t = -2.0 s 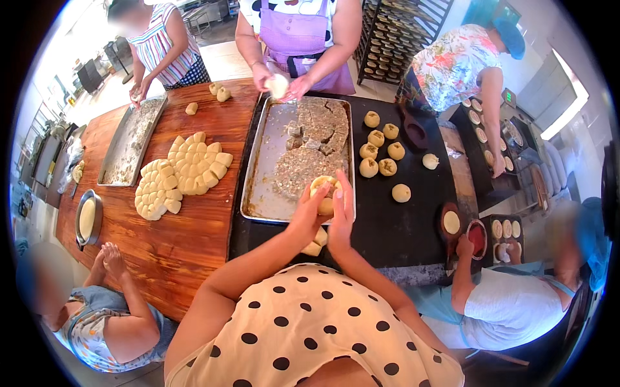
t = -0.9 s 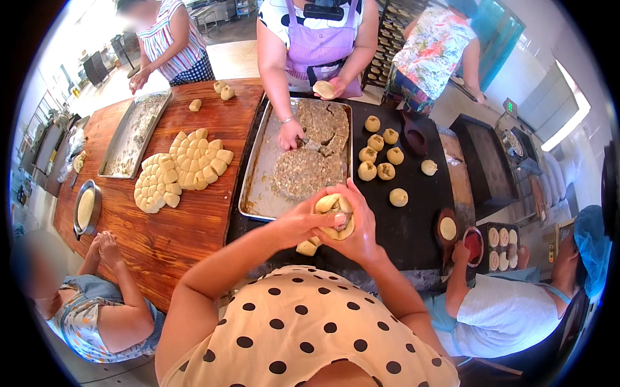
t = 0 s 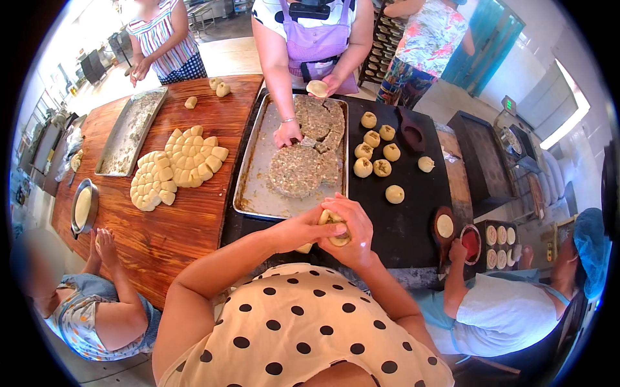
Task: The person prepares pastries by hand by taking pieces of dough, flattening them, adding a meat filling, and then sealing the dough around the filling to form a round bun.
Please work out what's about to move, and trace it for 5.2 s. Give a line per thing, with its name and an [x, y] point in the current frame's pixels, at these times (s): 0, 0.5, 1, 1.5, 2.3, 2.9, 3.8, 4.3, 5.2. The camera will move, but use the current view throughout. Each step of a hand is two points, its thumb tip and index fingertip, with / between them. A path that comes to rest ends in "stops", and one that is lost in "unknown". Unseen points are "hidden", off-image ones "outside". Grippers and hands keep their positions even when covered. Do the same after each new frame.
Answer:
round filled dough bun: [335, 227] [324, 221] [339, 223] [318, 228] [313, 222] [319, 221] [334, 222] [336, 217] [318, 229]
left hand: [343, 228]/[346, 211] [324, 209]/[331, 200] [322, 200]/[340, 203] [290, 173]/[327, 182] [300, 188]/[329, 198] [301, 189]/[331, 198] [325, 189]/[350, 200] [326, 173]/[355, 187] [322, 185]/[348, 198]
right hand: [321, 230]/[329, 206] [315, 230]/[324, 197] [333, 219]/[343, 199] [305, 226]/[315, 215] [302, 223]/[311, 206] [298, 228]/[315, 199] [311, 214]/[320, 211] [322, 212]/[330, 210] [302, 231]/[308, 200]

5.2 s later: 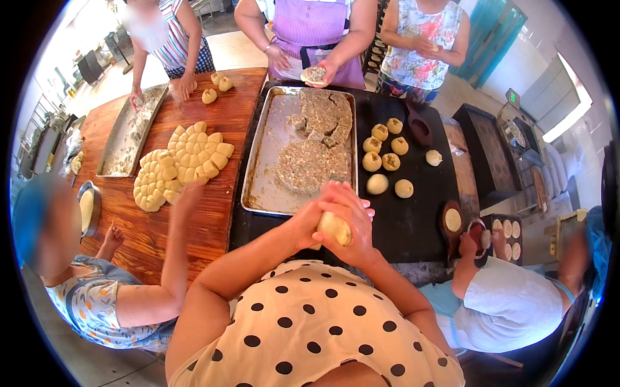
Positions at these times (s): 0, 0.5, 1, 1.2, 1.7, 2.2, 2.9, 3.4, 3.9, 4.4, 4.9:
round filled dough bun: [334, 228] [328, 232] [332, 223] [332, 216] [381, 189] [411, 166] stops
piece of pale dough: hidden hidden hidden hidden [340, 226] [340, 226] [336, 233] [369, 241] [367, 244] [365, 244] [372, 242]
left hand: [337, 183]/[362, 196] [321, 198]/[339, 206] [326, 190]/[344, 199] [326, 190]/[339, 198] [334, 187]/[347, 198] [298, 215]/[301, 221] [293, 247]/[294, 249] [298, 243]/[298, 246] [294, 232]/[296, 236] [294, 226]/[296, 230] [276, 242]/[278, 246]
right hand: [320, 232]/[326, 200] [339, 217]/[330, 213] [335, 211]/[334, 203] [342, 202]/[339, 201] [400, 175]/[389, 177] [392, 201]/[393, 196] [330, 238]/[343, 233] [388, 227]/[391, 222] [367, 224]/[380, 216] [368, 216]/[381, 207] [362, 214]/[378, 205]

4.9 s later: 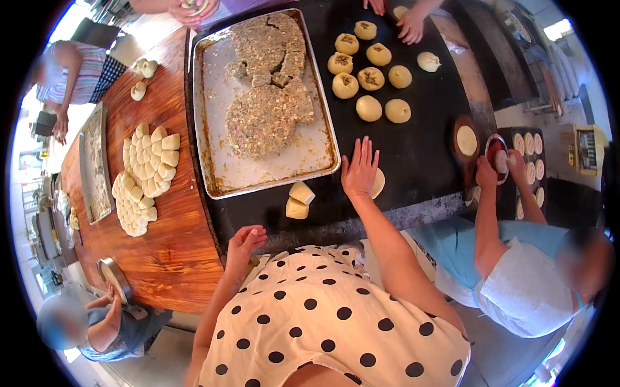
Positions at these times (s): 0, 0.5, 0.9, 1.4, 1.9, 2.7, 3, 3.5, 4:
piece of pale dough: [370, 182] [360, 180] [365, 180] [362, 183] [287, 194] [272, 190] [276, 181] [274, 177] [272, 184]
lump of meat filling: hidden hidden hidden hidden [307, 114] [306, 118] [304, 138] [269, 162] [266, 190]
left hand: [255, 229]/[261, 228] [260, 234]/[265, 232] [264, 225]/[270, 223] [284, 202]/[289, 199] [270, 175]/[290, 174] [260, 178]/[275, 175] [262, 170]/[277, 166] [253, 155]/[278, 148] [256, 172]/[272, 161]
right hand: [349, 153]/[366, 137] [350, 169]/[368, 150] [388, 165]/[394, 159] [366, 185]/[374, 179] [319, 131]/[326, 117] [309, 133]/[319, 109] [308, 146]/[317, 126] [278, 178]/[280, 146] [270, 197]/[271, 163]

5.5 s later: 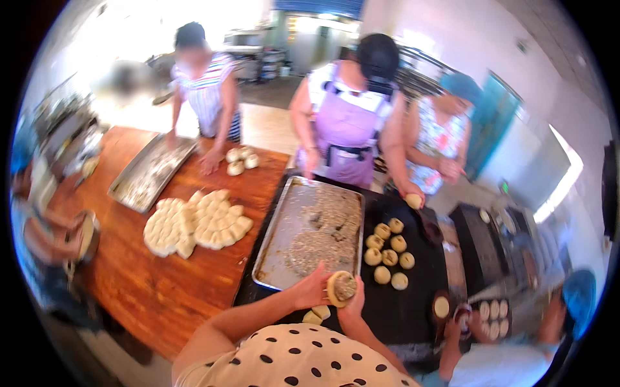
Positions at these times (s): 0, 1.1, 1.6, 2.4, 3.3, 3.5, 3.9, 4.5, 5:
piece of pale dough: [341, 288] [321, 277] [313, 278] [328, 278] [337, 282] [337, 286] [344, 284] [355, 282] [356, 287]
lump of meat filling: [345, 287] [325, 278] [316, 279] hidden hidden hidden hidden hidden [359, 286]
left hand: [324, 264]/[343, 276] [310, 250]/[325, 260] [311, 254]/[324, 262] [319, 260]/[327, 264] [329, 262]/[342, 267] [330, 268]/[339, 273] [353, 271]/[355, 278] [349, 266]/[356, 270] [342, 262]/[354, 270]
right hand: [356, 277]/[346, 276] [335, 263]/[326, 259] [328, 266]/[327, 258] [340, 270]/[344, 261] [353, 273]/[352, 266] [355, 280]/[356, 271] [358, 282]/[357, 273] [368, 277]/[365, 265] [382, 273]/[358, 269]

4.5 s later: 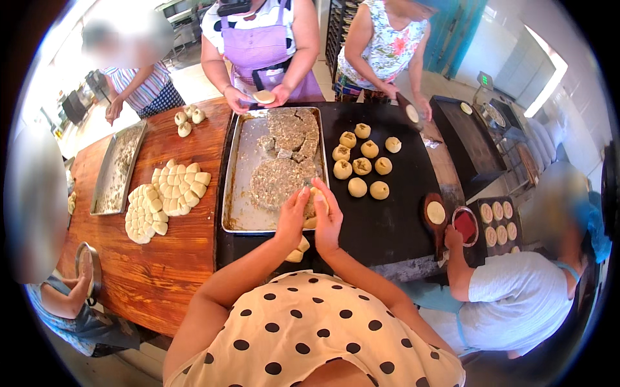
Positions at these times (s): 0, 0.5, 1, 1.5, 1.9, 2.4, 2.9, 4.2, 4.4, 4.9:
piece of pale dough: [313, 204] [315, 210] [308, 208] [309, 205] [304, 204] [303, 217] [316, 227] [317, 221] [310, 225] [323, 223]
lump of meat filling: hidden [315, 209] [308, 203] [307, 203] [305, 203] [303, 215] [316, 226] [316, 217] [309, 223] [326, 221]
left hand: [302, 188]/[313, 190] [292, 185]/[310, 191] [296, 183]/[310, 186] [298, 192]/[309, 190] [294, 195]/[300, 184] [307, 215]/[314, 199] [319, 229]/[325, 208] [319, 216]/[323, 198] [314, 219]/[320, 204] [314, 213]/[322, 201]
right hand: [324, 196]/[319, 183] [340, 188]/[314, 188] [319, 192]/[313, 181] [303, 200]/[310, 180] [287, 224]/[318, 179] [290, 237]/[316, 187] [298, 243]/[319, 195] [300, 226]/[315, 196] [299, 240]/[309, 195] [310, 221]/[316, 201]

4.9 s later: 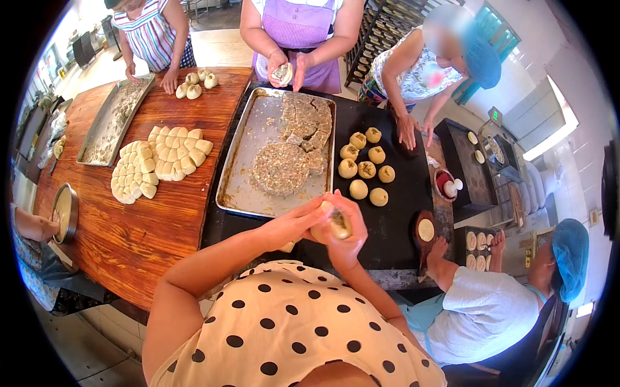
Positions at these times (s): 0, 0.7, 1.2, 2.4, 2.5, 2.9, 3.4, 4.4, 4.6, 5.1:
piece of pale dough: [335, 222] [325, 214] [316, 213] [319, 215] [320, 215] [313, 221] [319, 218] [314, 217] [317, 223] [314, 227]
lump of meat filling: [338, 220] [335, 212] [324, 213] [328, 221] [330, 220] hidden hidden hidden hidden hidden
left hand: [329, 210]/[335, 199] [302, 173]/[333, 180] [300, 177]/[334, 188] [307, 177]/[336, 184] [308, 177]/[338, 184] [315, 174]/[341, 193] [311, 181]/[337, 190] [320, 186]/[337, 206] [313, 190]/[330, 205] [311, 203]/[321, 213]
right hand: [323, 217]/[333, 199] [314, 209]/[325, 200] [304, 213]/[317, 196] [301, 211]/[312, 201] [304, 212]/[313, 199] [296, 220]/[304, 192] [316, 210]/[311, 202] [308, 215]/[314, 193] [305, 221]/[310, 207] [329, 213]/[320, 213]

